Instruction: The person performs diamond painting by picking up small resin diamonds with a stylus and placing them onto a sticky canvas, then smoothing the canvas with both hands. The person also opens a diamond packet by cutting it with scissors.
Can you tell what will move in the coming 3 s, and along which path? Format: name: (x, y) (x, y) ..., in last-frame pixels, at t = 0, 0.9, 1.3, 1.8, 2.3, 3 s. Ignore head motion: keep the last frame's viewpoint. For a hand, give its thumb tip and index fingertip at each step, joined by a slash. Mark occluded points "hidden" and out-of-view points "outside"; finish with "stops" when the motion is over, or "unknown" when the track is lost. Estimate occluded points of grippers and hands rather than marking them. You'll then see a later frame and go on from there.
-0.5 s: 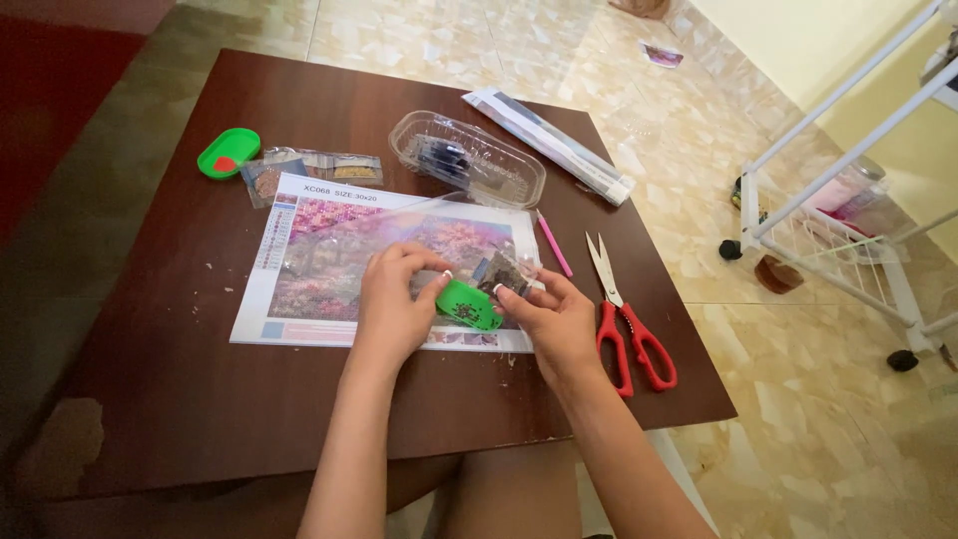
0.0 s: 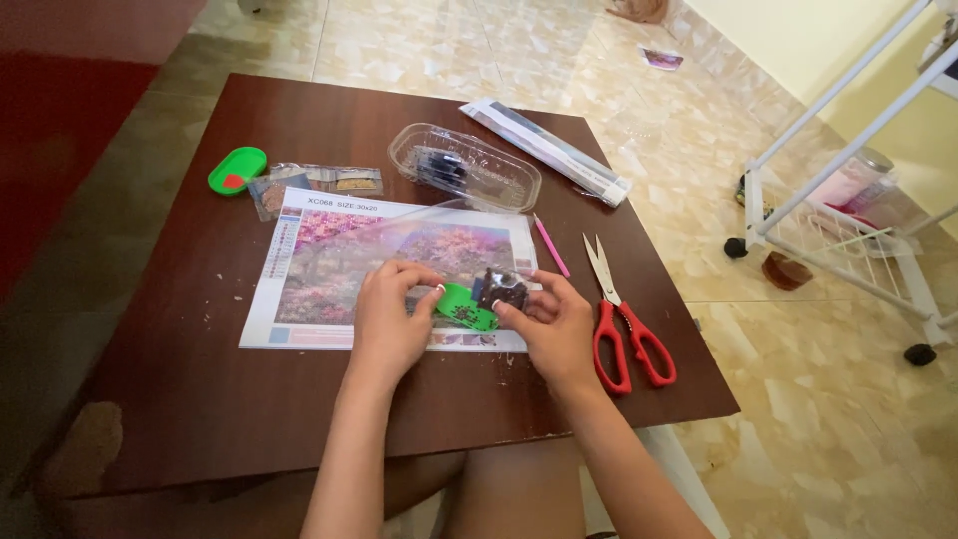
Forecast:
left hand: (439, 296)/(442, 289) (461, 309)/(460, 304) (457, 308)/(456, 306) (455, 299)/(457, 296) (440, 287)/(445, 278) (498, 297)/(487, 282)
right hand: (494, 309)/(524, 273) (476, 313)/(497, 269) (473, 315)/(494, 274) (474, 310)/(505, 276) (511, 285)/(510, 285) (543, 282)/(523, 315)

